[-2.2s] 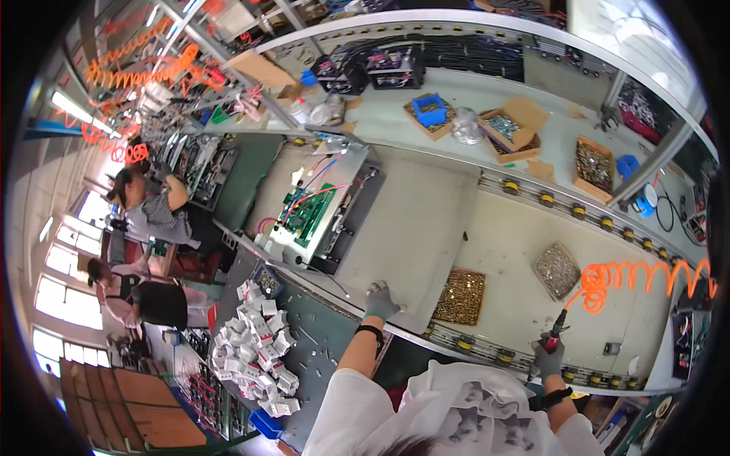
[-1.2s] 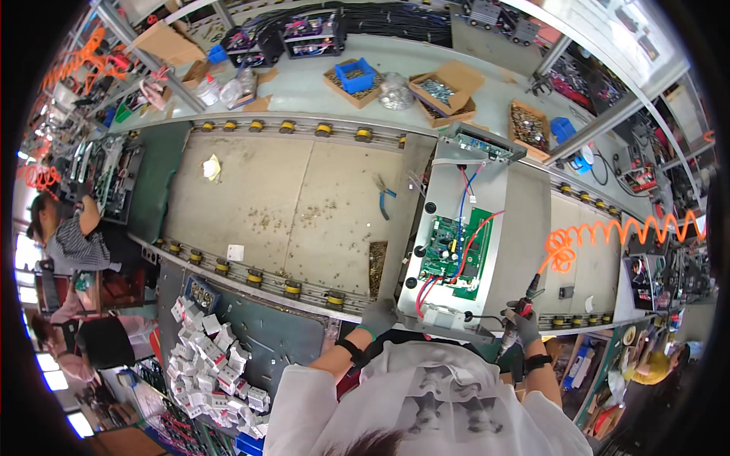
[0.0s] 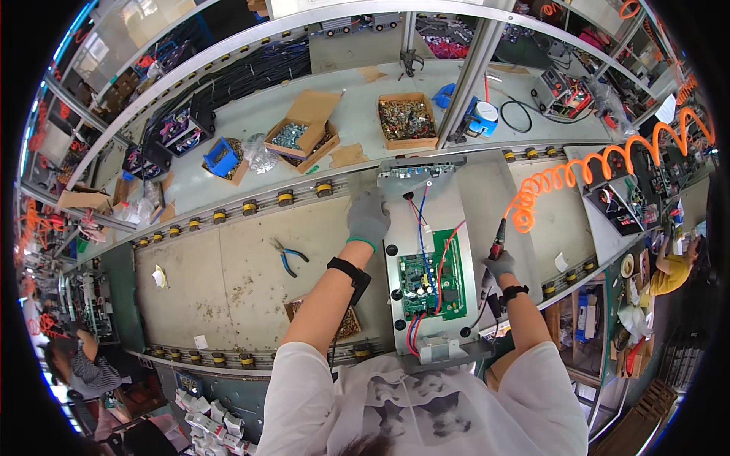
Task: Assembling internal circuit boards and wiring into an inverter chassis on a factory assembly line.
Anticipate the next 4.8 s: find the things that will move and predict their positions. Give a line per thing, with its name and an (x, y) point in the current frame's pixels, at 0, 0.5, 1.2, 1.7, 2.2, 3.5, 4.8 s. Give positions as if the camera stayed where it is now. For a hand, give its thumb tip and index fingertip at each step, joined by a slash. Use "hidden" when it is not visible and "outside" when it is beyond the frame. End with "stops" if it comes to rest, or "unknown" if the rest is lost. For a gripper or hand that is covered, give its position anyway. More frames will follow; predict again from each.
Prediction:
red pneumatic screwdriver with orange coiled hose: (496, 251) (480, 275) hidden hidden hidden hidden hidden
blue and red wires with white plug: (421, 217) (420, 228) (421, 241) (423, 241) (420, 231) (428, 219) (425, 202)
left hand: (384, 210)/(376, 195) (390, 218)/(390, 209) (402, 208)/(397, 214) (408, 203)/(404, 189) (405, 245)/(404, 238) (407, 240)/(408, 227) (383, 252)/(388, 245)
right hand: (483, 262)/(495, 256) (434, 216)/(423, 214) (410, 218)/(400, 207) (405, 197)/(401, 199) (399, 185)/(402, 196) (416, 180)/(425, 180) (419, 230)/(421, 217)

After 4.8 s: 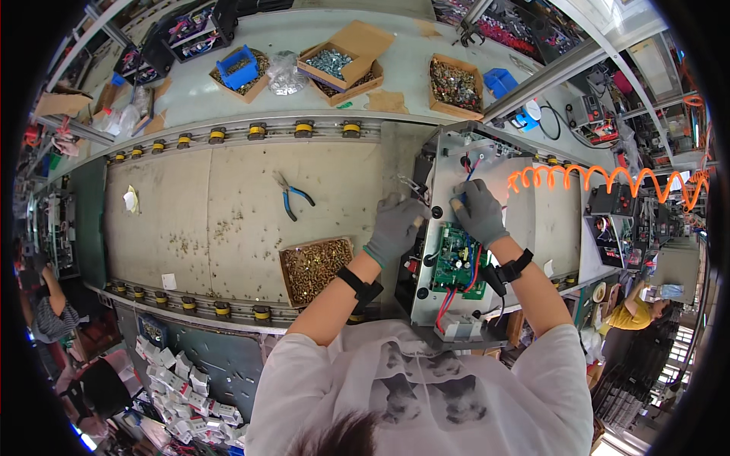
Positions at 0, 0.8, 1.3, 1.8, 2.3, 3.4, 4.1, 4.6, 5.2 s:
blue and red wires with white plug: (469, 178) (470, 177) (468, 178) (469, 174) (466, 174) (494, 202) stops
thin red-black wire with white connector: hidden hidden hidden hidden hidden (451, 220) (409, 227) stops
left hand: (414, 217)/(422, 211) (413, 219)/(418, 210) (422, 209)/(423, 203) (430, 215)/(438, 209) (428, 228)/(436, 216) (445, 228)/(447, 215) (428, 258)/(427, 243) (420, 244)/(421, 238) (413, 265)/(414, 248)
right hand: (456, 204)/(460, 191) (455, 202)/(458, 190) (455, 201)/(459, 189) (454, 202)/(458, 190) (449, 210)/(456, 197) (465, 222)/(458, 217) (473, 223)/(465, 208) (468, 220)/(456, 212) (476, 219)/(465, 211)

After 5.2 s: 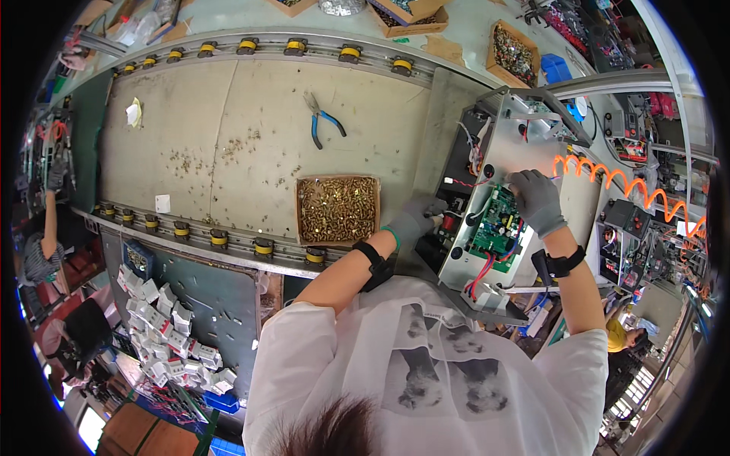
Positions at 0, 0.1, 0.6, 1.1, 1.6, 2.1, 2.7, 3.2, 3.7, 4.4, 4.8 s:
black cable with white connector: (448, 213) (451, 212) (437, 210) (405, 197) (455, 217) (457, 212) (452, 215) (481, 204) (516, 189) (505, 185) (508, 191)
left hand: (442, 222)/(446, 204) (440, 219)/(446, 204) (429, 207)/(431, 209) (378, 178)/(386, 170) (451, 216)/(454, 212) (448, 207)/(448, 202) (442, 212)/(446, 207) (499, 199)/(506, 191) (503, 190)/(507, 182) (495, 191)/(504, 168) (501, 193)/(508, 176)
right hand: (519, 191)/(512, 180) (519, 191)/(512, 181) (522, 189)/(518, 185) (522, 188)/(521, 185) (520, 190)/(520, 185) (521, 190)/(518, 183) (532, 193)/(527, 183) (527, 192)/(522, 184) (532, 194)/(530, 177) (519, 191)/(517, 183) (516, 200)/(515, 192)

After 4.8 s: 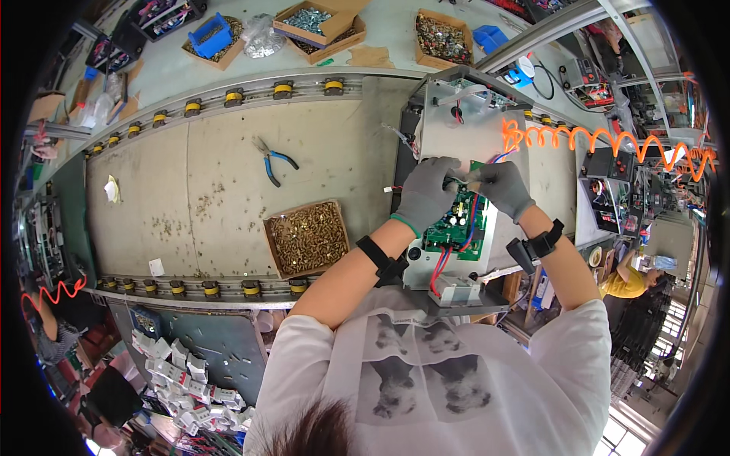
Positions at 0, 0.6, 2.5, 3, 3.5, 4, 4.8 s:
black cable with white connector: (460, 179) (462, 180) (428, 198) (430, 199) (432, 201) (430, 201) (424, 207)
left hand: (451, 183)/(454, 164) (453, 183)/(456, 167) (400, 217)/(404, 209) (416, 217)/(417, 210) stops
right hand: (472, 185)/(469, 177) (472, 189)/(470, 182) (444, 203)/(438, 186) (442, 205)/(438, 189) (444, 207)/(440, 190) (444, 208)/(439, 191) (429, 221)/(429, 199)

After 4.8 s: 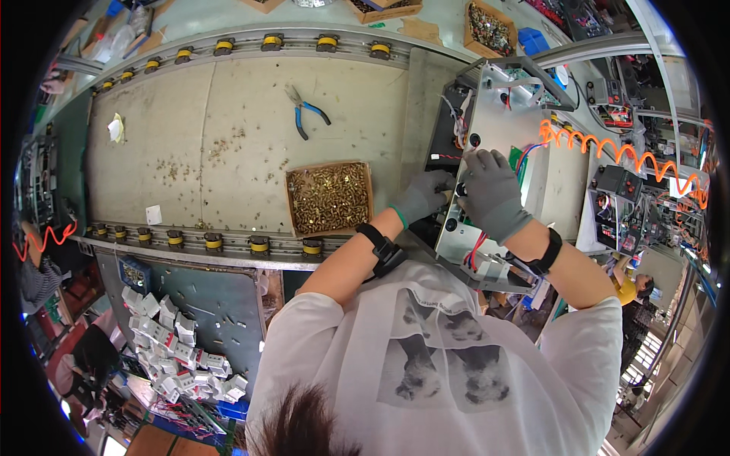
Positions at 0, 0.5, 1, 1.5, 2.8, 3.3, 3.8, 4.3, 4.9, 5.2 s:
thin red-black wire with white connector: (447, 157) (447, 157) (447, 157) (447, 157) (447, 157) (447, 157) (490, 144) stops
black cable with white connector: (460, 182) (449, 186) (450, 184) (449, 183) (482, 191) (429, 181) (455, 162) (457, 159) (435, 156) (436, 158)
left hand: (446, 197)/(453, 186) (430, 197)/(434, 181) (437, 187)/(446, 176) (430, 188)/(434, 174) (489, 205)/(484, 184) (430, 185)/(435, 172) (458, 158)/(464, 160) (470, 159)/(468, 163) (451, 151)/(453, 160) (450, 154)/(452, 160)
right hand: (465, 196)/(468, 175) (465, 194)/(469, 182) (469, 195)/(474, 181) (467, 191)/(472, 180) (499, 177)/(494, 182) (461, 164)/(450, 151) (510, 160)/(502, 148) (498, 170)/(488, 158) (498, 169)/(496, 165) (501, 171)/(496, 165)

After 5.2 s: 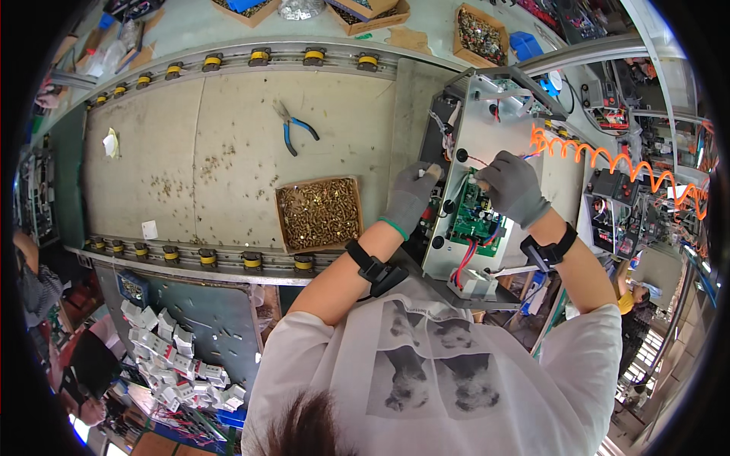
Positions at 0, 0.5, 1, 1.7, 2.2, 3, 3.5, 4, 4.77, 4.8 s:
black cable with white connector: (423, 173) (419, 176) (424, 169) (446, 194) (465, 188) (468, 177) (469, 177) (469, 172) hidden hidden
left hand: (438, 169)/(440, 175) (434, 170)/(437, 176) (439, 164)/(440, 168) (451, 187)/(446, 174) (459, 186)/(458, 180) (442, 178)/(456, 176) (440, 188)/(458, 179) (440, 181)/(460, 174) (444, 193)/(447, 167) (440, 195)/(442, 169)
right hand: (490, 186)/(485, 180) (494, 189)/(480, 179) (483, 179)/(477, 177) (453, 201)/(443, 192) (476, 188)/(465, 190) (482, 176)/(487, 178) (484, 178)/(488, 181) (483, 178)/(483, 174) (508, 237)/(509, 258) (506, 242)/(506, 269)

